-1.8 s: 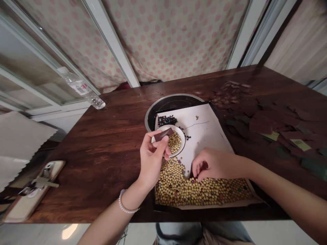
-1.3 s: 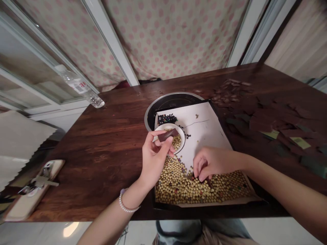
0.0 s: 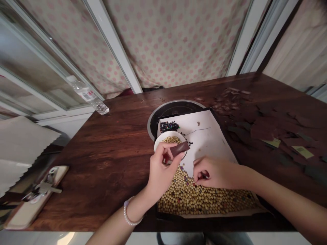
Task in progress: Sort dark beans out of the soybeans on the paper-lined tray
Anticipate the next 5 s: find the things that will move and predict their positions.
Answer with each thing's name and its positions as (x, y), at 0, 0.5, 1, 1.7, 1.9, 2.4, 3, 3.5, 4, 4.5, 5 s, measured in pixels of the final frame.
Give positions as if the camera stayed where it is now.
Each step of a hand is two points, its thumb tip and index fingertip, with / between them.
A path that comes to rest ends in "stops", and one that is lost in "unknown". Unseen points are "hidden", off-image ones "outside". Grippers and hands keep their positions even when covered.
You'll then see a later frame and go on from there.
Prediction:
folded brown sandpaper piece: (179, 148) (174, 145) (175, 146) (185, 156) (186, 158) (186, 158) (186, 159) (186, 158) (187, 157) (189, 159) (191, 168)
left hand: (183, 154)/(177, 148) (179, 150)/(173, 144) (181, 151)/(174, 146) (187, 162)/(184, 156) (188, 164)/(186, 159) (187, 164)/(185, 159) (186, 164)/(185, 161) (188, 163)/(185, 159) (187, 163)/(185, 157) (190, 167)/(188, 159) (194, 176)/(193, 167)
right hand: (200, 183)/(199, 188) (195, 173)/(192, 174) (197, 176)/(193, 178) (194, 156)/(195, 157) (197, 155)/(197, 159) (196, 159)/(197, 164) (196, 161)/(196, 165) (197, 158)/(198, 161) (202, 139)/(200, 135) (196, 141)/(190, 141) (172, 127)/(171, 124)

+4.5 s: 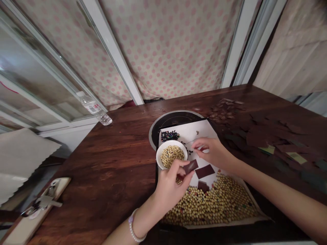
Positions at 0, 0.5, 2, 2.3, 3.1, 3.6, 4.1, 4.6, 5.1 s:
folded brown sandpaper piece: (190, 167) (193, 175) (182, 159) (188, 167) (189, 168) (189, 168) (190, 167) (207, 183) (177, 158)
left hand: (191, 174)/(189, 166) (196, 183)/(195, 174) (185, 165)/(179, 159) (192, 174)/(187, 170) (190, 176)/(189, 171) (189, 176)/(188, 170) (189, 175)/(189, 169) (201, 191)/(206, 189) (182, 164)/(174, 157)
right hand: (196, 149)/(191, 148) (173, 136)/(172, 133) (199, 156)/(197, 155) (199, 172)/(197, 173) (198, 172)/(202, 174) (198, 169)/(202, 168) (197, 171)/(203, 176) (186, 159)/(190, 159) (200, 185)/(200, 188)

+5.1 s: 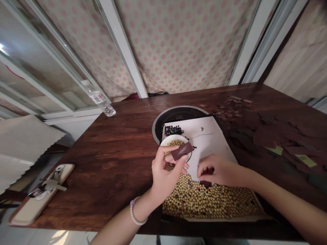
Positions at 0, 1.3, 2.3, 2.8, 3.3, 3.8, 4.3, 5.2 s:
folded brown sandpaper piece: (182, 151) (193, 164) stops
left hand: (187, 157)/(178, 150) (196, 170)/(193, 164) (192, 170)/(193, 163) (194, 171)/(194, 165) stops
right hand: (202, 180)/(202, 183) (201, 167)/(217, 173) (200, 169)/(212, 174) (200, 169)/(210, 174) (201, 171)/(213, 177) (202, 166)/(209, 170) (201, 171)/(211, 178) (201, 172)/(212, 179)

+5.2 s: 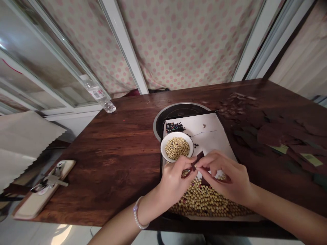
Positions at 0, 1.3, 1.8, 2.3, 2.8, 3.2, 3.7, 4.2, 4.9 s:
folded brown sandpaper piece: (197, 161) (184, 147) (181, 147) (183, 148) (187, 150) (187, 150) (187, 151) (193, 156) (196, 161)
left hand: (196, 170)/(196, 164) (190, 155)/(183, 149) (186, 151)/(178, 148) (186, 153)/(180, 151) (190, 155)/(183, 153) (190, 155)/(183, 153) (190, 157)/(183, 154) (193, 162)/(190, 157) (195, 168)/(196, 163)
right hand: (203, 170)/(215, 178) (200, 148)/(209, 149) (199, 165)/(200, 166) (200, 179)/(199, 181) (199, 182)/(199, 185) (201, 184)/(199, 187) (202, 187)/(199, 189) (204, 163)/(212, 163) (203, 170)/(213, 175)

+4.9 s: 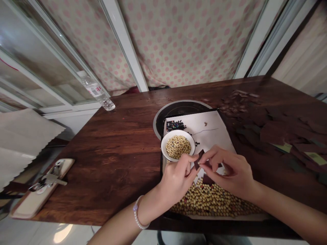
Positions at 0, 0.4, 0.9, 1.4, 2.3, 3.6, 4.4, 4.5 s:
folded brown sandpaper piece: (198, 160) (198, 158) (198, 158) (198, 158) (197, 158) (197, 158) (170, 138) (170, 139)
left hand: (196, 168)/(198, 162) (197, 167)/(196, 159) (195, 168)/(196, 160) (195, 169)/(197, 160) (193, 167)/(196, 160) (195, 169)/(196, 162) (177, 142)/(168, 140) (176, 141)/(169, 139)
right hand: (205, 169)/(216, 175) (207, 166)/(221, 173) (206, 164)/(218, 171) (206, 162)/(208, 164) (205, 164)/(207, 164) (208, 165)/(222, 173) (195, 146)/(202, 150) (195, 157)/(199, 160)

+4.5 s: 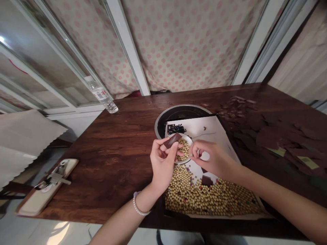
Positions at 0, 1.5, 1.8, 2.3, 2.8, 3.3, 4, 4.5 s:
folded brown sandpaper piece: (172, 141) (195, 158) (195, 158) (195, 158) (195, 160) stops
left hand: (177, 143)/(171, 141) (195, 166)/(193, 161) (195, 166)/(193, 161) stops
right hand: (195, 158)/(198, 161) (204, 162)/(215, 169) (205, 160)/(216, 168) (205, 158)/(218, 166) (206, 159)/(218, 167) (205, 161)/(213, 168) (208, 160)/(219, 171) (208, 160)/(219, 173)

